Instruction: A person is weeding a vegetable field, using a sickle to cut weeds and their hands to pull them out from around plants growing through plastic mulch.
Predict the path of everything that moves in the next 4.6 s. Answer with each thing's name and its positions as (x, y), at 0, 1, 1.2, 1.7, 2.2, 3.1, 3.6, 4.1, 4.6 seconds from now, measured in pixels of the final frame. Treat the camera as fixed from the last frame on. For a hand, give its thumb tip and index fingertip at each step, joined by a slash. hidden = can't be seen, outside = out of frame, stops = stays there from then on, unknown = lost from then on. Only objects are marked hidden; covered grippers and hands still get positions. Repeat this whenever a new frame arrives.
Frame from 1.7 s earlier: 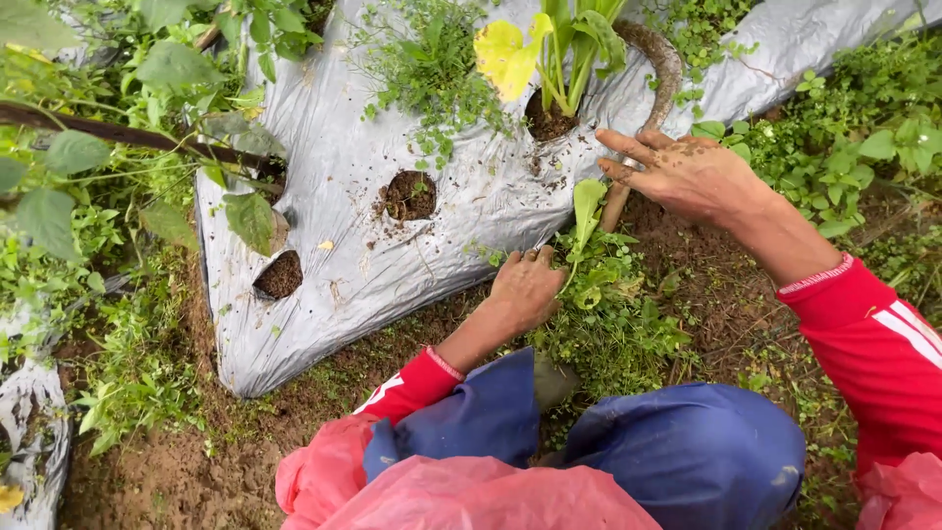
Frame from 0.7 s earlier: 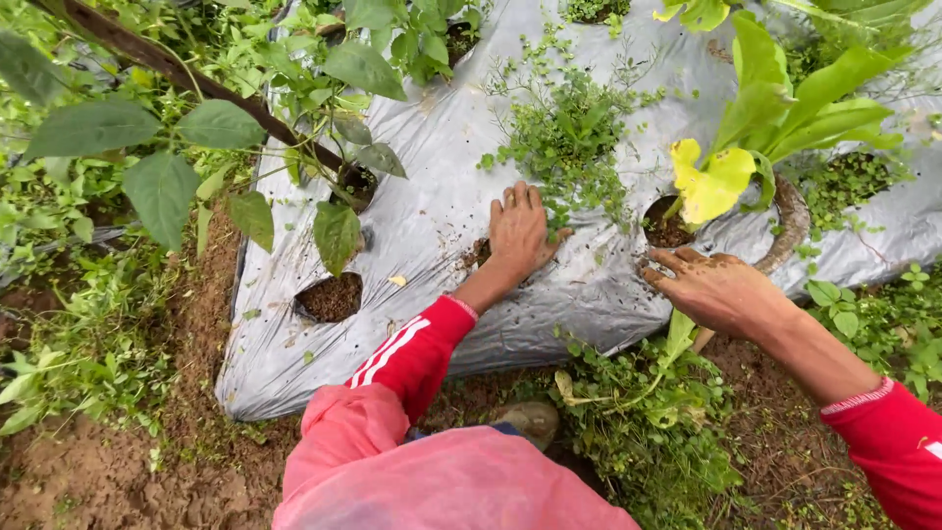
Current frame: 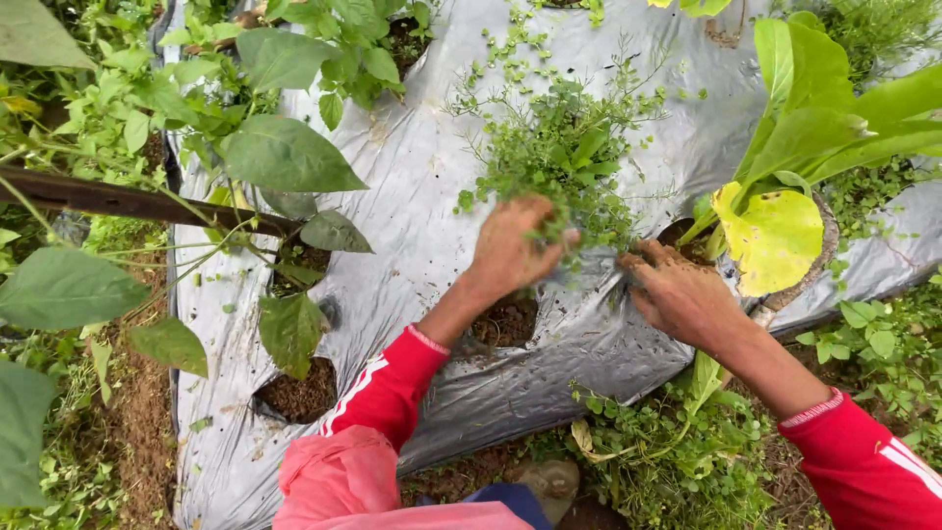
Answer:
bunch of feathery green weeds: (556, 155) (516, 131) (513, 123) (546, 121) (608, 97) (596, 120) (497, 82) (622, 145) (531, 69)
left hand: (568, 226)/(558, 217) (550, 181)/(558, 169) (548, 181)/(548, 166) (607, 182)/(516, 159) (616, 145)/(578, 103) (591, 144)/(587, 143) (491, 125)/(519, 92) (581, 179)/(574, 131) (609, 128)/(571, 83)
right hand: (632, 293)/(634, 276) (636, 297)/(620, 256) stops

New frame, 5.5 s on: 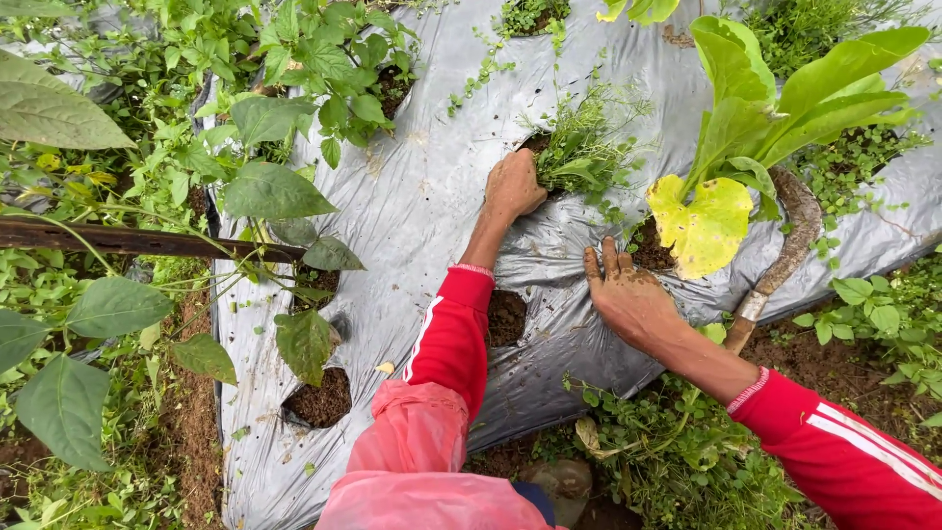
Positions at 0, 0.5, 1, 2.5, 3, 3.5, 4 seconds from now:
sickle with wooden handle: (780, 269) (780, 269) (780, 269) outside outside outside outside
bunch of feathery green weeds: (586, 150) (577, 150) (572, 272) (760, 507) outside outside outside
pile of weeds with a long pale leaf: (674, 445) (674, 445) (674, 445) (714, 427) (750, 446) outside outside
left hand: (536, 189)/(530, 176) (531, 189)/(524, 170) (553, 319)/(553, 309) (685, 462)/(713, 429) (702, 475)/(758, 447) outside outside
right hand: (616, 291)/(593, 256) (618, 293)/(596, 257) (681, 375)/(678, 354) (914, 494)/outside outside outside outside

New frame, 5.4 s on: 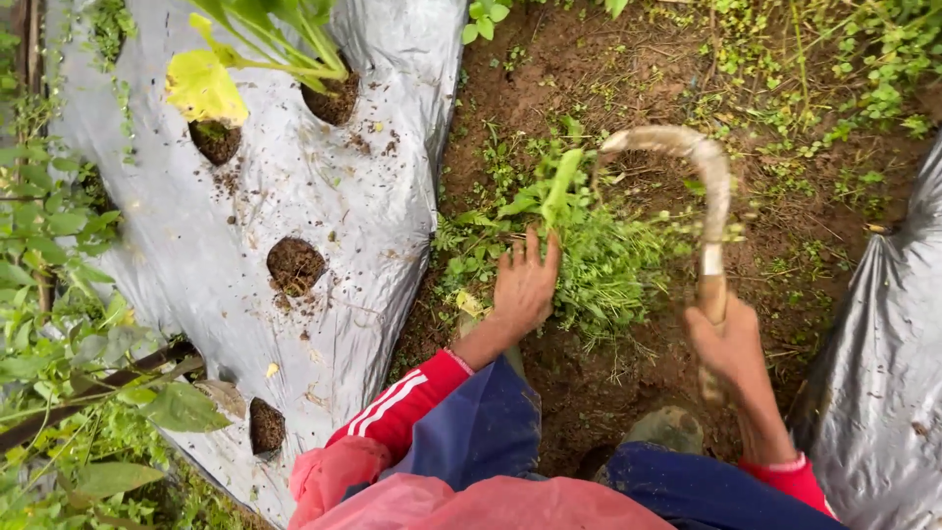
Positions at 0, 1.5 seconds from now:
sickle with wooden handle: (714, 228) (673, 264)
pile of weeds with a long pale leaf: (545, 228) (571, 253)
left hand: (534, 282)/(549, 231) (536, 276)/(575, 222)
right hand: (678, 314)/(683, 316) (673, 341)/(673, 342)

